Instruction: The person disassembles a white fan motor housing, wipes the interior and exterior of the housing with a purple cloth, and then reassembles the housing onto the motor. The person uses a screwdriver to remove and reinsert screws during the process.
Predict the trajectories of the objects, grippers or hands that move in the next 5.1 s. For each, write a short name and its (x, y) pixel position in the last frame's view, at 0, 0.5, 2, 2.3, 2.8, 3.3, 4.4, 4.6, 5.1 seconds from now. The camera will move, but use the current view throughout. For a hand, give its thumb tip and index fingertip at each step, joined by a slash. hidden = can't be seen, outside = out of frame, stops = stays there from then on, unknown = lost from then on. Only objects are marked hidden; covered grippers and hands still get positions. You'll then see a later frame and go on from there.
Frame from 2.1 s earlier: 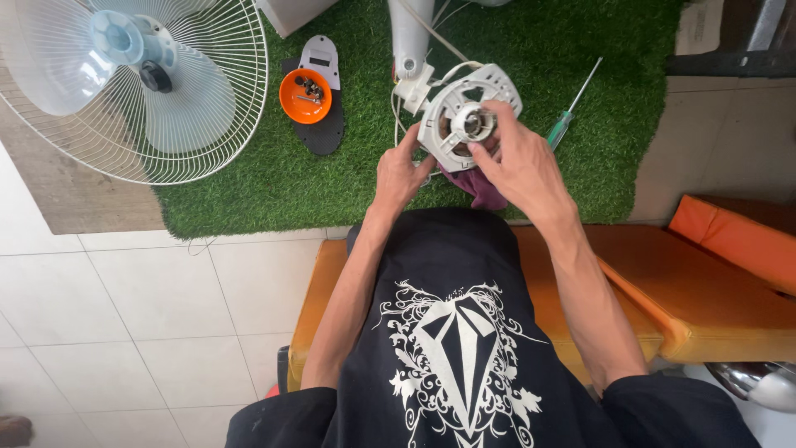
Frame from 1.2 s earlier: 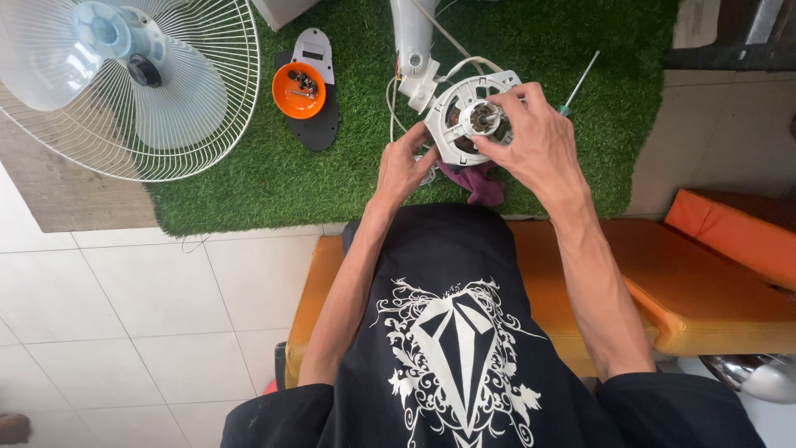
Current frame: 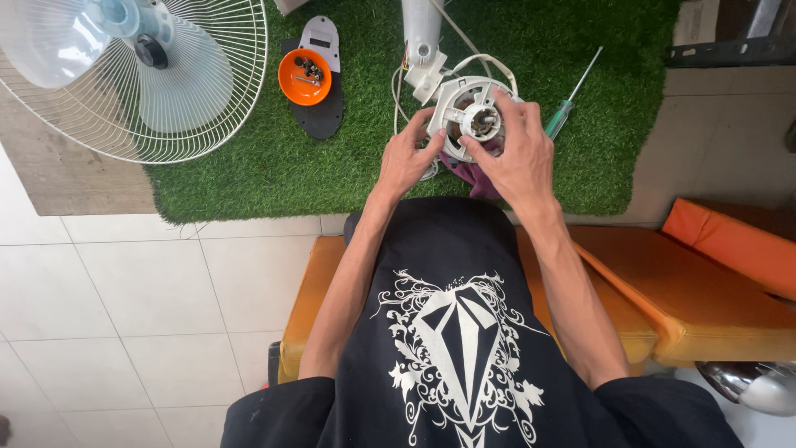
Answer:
white plastic motor housing cover: (473, 118) (472, 113) (489, 99) (485, 98) (482, 105) (501, 110) (487, 113) stops
white plastic ring nut: (429, 168) (429, 168) (429, 168) (427, 153) (496, 86) (492, 89) (494, 103) stops
fan motor on white stand: (463, 124) (463, 126) (467, 123) (464, 122) (469, 115) (487, 115) (479, 119) stops
left hand: (444, 133)/(436, 108) (437, 129)/(434, 112) (430, 131)/(435, 123) (427, 112)/(431, 94) (498, 55)/(512, 49) (499, 64)/(496, 60) (475, 90)/(486, 79) (466, 118)/(483, 78) (476, 137)/(481, 72)
right hand: (464, 143)/(498, 97) (464, 135)/(495, 98) (487, 118)/(518, 80) (483, 118)/(513, 77) (475, 120)/(506, 82) (482, 122)/(533, 69) (485, 130)/(513, 84) stops

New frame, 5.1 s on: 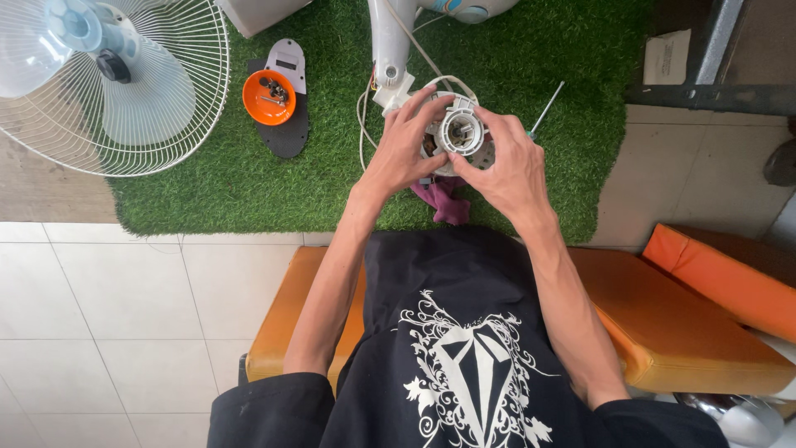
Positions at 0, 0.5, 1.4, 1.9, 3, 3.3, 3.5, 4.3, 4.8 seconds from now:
left hand: (446, 160)/(449, 97) (449, 162)/(448, 96) (446, 162)/(451, 108) (445, 164)/(450, 110) (450, 159)/(444, 113) (449, 158)/(453, 103) (451, 155)/(446, 106) (447, 152)/(443, 91) (450, 150)/(453, 93)
right hand: (455, 161)/(480, 110) (469, 164)/(469, 104) (453, 160)/(478, 121) (449, 157)/(483, 114) (449, 159)/(486, 97) (462, 162)/(472, 101) (454, 159)/(488, 95) (456, 156)/(471, 94) (454, 170)/(492, 140)

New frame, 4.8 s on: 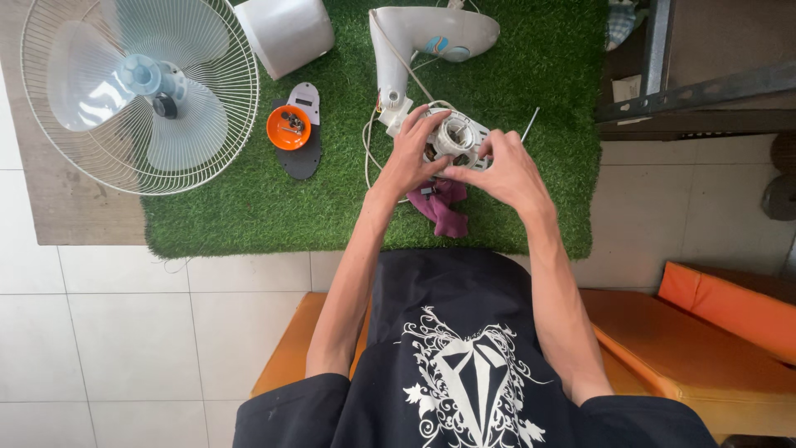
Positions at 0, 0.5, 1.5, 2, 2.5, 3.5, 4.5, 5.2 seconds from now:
left hand: (448, 163)/(447, 114) (450, 164)/(450, 117) (448, 164)/(456, 118) (448, 166)/(455, 121) (449, 167)/(452, 121) (446, 172)/(456, 128) (446, 174)/(457, 123) (447, 174)/(452, 120)
right hand: (450, 176)/(483, 154) (450, 157)/(472, 116) (470, 143)/(474, 135) (464, 140)/(467, 121) (449, 159)/(464, 115) (452, 165)/(467, 116) (436, 151)/(482, 138) (438, 154)/(485, 131)

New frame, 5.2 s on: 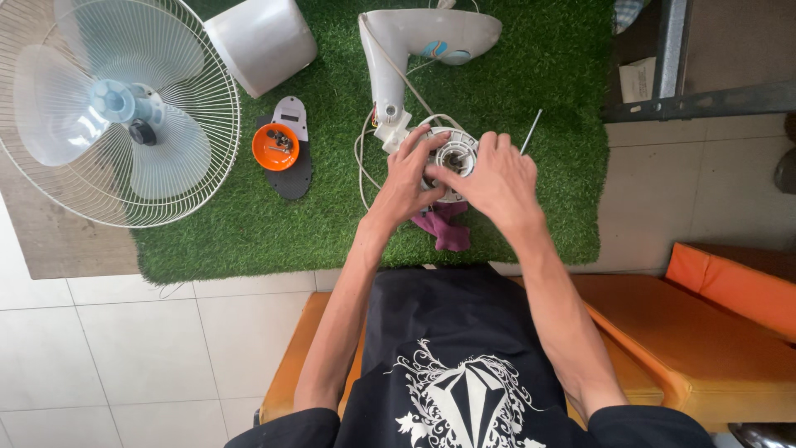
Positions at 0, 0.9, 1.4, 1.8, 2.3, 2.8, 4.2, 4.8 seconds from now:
right hand: (433, 175)/(482, 145) (454, 189)/(466, 137) (434, 175)/(477, 138) (435, 173)/(471, 148) (450, 191)/(467, 132) (438, 178)/(477, 153) (431, 177)/(480, 154) (429, 173)/(477, 150)

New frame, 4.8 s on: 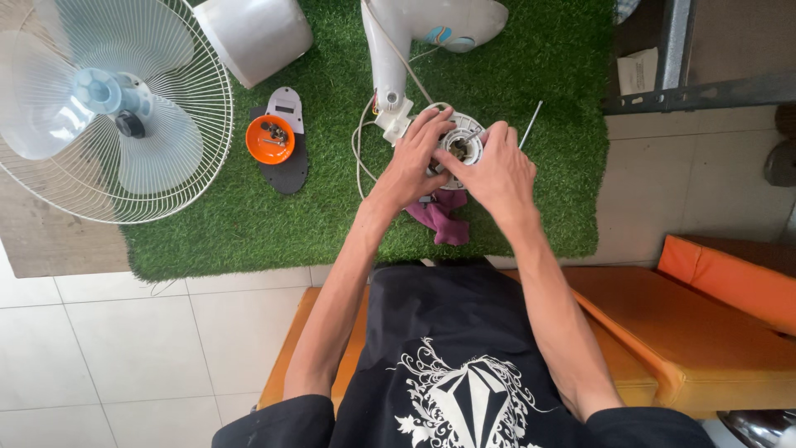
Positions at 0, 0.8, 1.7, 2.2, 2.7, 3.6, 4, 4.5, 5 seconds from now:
white plastic motor housing cover: (456, 151) (461, 146) (461, 147) (458, 148) (453, 162) (434, 170) (434, 170) (433, 162) (429, 173)
white plastic ring nut: (461, 149) (468, 145) (468, 147) (465, 146) (461, 167) (436, 187) (438, 184) (437, 177) (432, 180)
fan motor on white stand: (448, 157) (453, 153) (453, 155) (451, 154) (449, 163) (431, 169) (433, 168) (431, 161) (426, 172)
left hand: (446, 177)/(454, 124) (452, 174)/(455, 124) (449, 174)/(459, 124) (451, 159)/(454, 123) (458, 182)/(453, 146) (408, 162)/(409, 163) (413, 159)/(409, 164) (411, 153)/(408, 157) (418, 152)/(407, 149)
right hand: (436, 160)/(485, 136) (458, 175)/(474, 121) (444, 157)/(485, 133) (463, 170)/(474, 138) (481, 146)/(478, 145) (473, 158)/(457, 156) (470, 158)/(454, 156) (472, 154)/(454, 150) (433, 205)/(437, 161)

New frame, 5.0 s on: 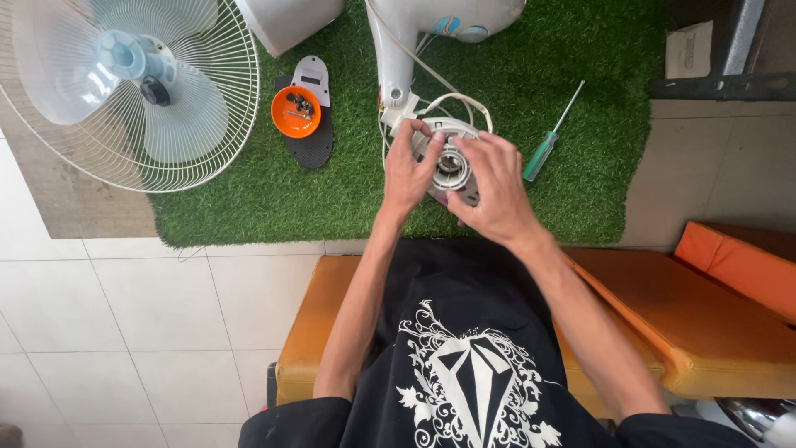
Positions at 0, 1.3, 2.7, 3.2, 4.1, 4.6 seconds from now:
white plastic motor housing cover: (448, 158) (451, 152) (564, 137) (494, 122) (461, 152) (443, 152)
white plastic ring nut: (450, 165) (469, 151) (598, 146) (521, 130) (486, 158) (464, 151)
fan motor on white stand: (444, 157) (441, 157) (446, 95) (429, 98) (439, 167) (437, 164)
left hand: (437, 136)/(425, 131) (425, 150)/(421, 126) (428, 93)/(404, 65) (402, 94)/(392, 70) (452, 196)/(436, 154) (452, 194)/(438, 147)
right hand: (450, 190)/(456, 145) (461, 178)/(472, 125) (596, 162)/(593, 131) (508, 153)/(525, 106) (470, 191)/(484, 130) (453, 179)/(461, 126)

